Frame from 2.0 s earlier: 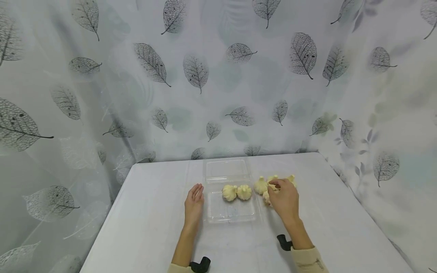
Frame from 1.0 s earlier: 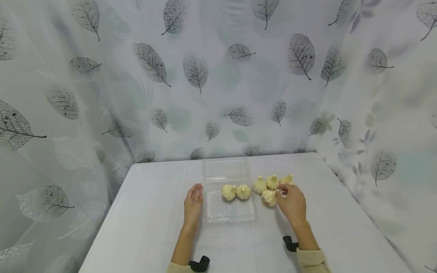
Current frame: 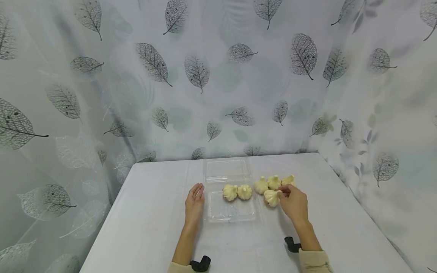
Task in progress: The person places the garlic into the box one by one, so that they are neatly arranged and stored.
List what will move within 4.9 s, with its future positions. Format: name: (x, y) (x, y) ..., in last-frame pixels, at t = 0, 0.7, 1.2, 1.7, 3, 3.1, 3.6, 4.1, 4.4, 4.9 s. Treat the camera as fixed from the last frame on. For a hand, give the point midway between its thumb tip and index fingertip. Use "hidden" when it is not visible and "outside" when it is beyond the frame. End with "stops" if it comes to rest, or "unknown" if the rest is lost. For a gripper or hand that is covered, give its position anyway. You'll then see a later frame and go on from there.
white garlic bulb: (272, 198) (273, 192) (273, 189) (270, 186) (258, 184) (256, 183) (251, 182) (247, 182) (244, 182) (240, 182)
right hand: (282, 191) (283, 186) (283, 183) (280, 181) (267, 178) (266, 178) (260, 177) (255, 176) (252, 176) (248, 176)

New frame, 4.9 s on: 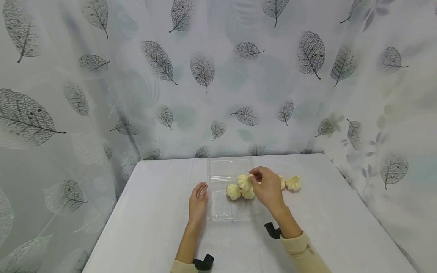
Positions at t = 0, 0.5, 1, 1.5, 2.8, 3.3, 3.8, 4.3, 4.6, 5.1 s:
white garlic bulb: (244, 182) (240, 183) (235, 184) (229, 185) (219, 190) stops
right hand: (252, 176) (247, 176) (241, 177) (235, 179) (224, 185) (222, 186) (222, 185) (227, 184) (231, 182) (243, 178)

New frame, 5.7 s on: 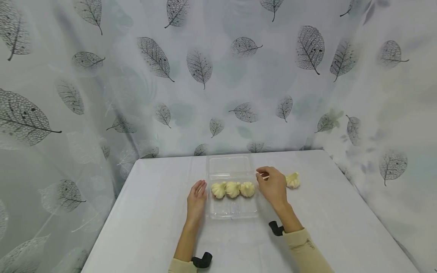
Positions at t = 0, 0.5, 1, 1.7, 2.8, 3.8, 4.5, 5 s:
white garlic bulb: (292, 180) (292, 180) (292, 180) (292, 180) (290, 182) (290, 179) (286, 178) (275, 181)
right hand: (260, 172) (278, 166) (288, 166) (297, 171) (299, 175) (299, 171) (295, 171) (282, 174)

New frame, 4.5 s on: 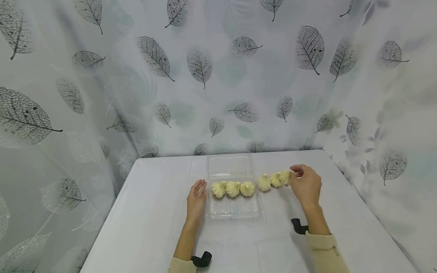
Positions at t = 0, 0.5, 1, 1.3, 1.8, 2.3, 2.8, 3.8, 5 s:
white garlic bulb: (285, 177) (274, 181) (267, 182) (264, 184) (260, 187) (255, 191) (251, 195) (248, 202) (249, 203)
right hand: (294, 171) (282, 174) (276, 176) (272, 178) (265, 182) (260, 184) (255, 189) (252, 196) (263, 183)

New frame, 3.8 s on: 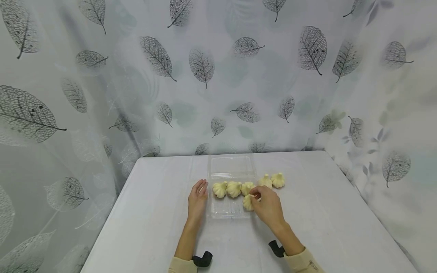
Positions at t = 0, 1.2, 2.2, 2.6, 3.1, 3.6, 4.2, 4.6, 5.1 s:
right hand: (253, 196) (265, 184) (284, 172) (285, 172) (284, 174) (283, 175) (282, 175) (285, 175) (287, 173)

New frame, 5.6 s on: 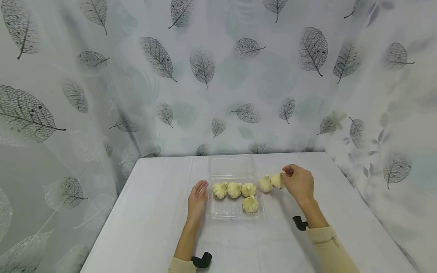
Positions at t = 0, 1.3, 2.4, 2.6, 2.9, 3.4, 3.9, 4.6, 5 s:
white garlic bulb: (277, 180) (267, 182) (254, 185) (253, 186) (250, 188) (245, 190) (241, 193) (236, 197) (234, 200)
right hand: (286, 172) (274, 174) (259, 178) (257, 179) (255, 181) (250, 182) (246, 184) (240, 190) (239, 192)

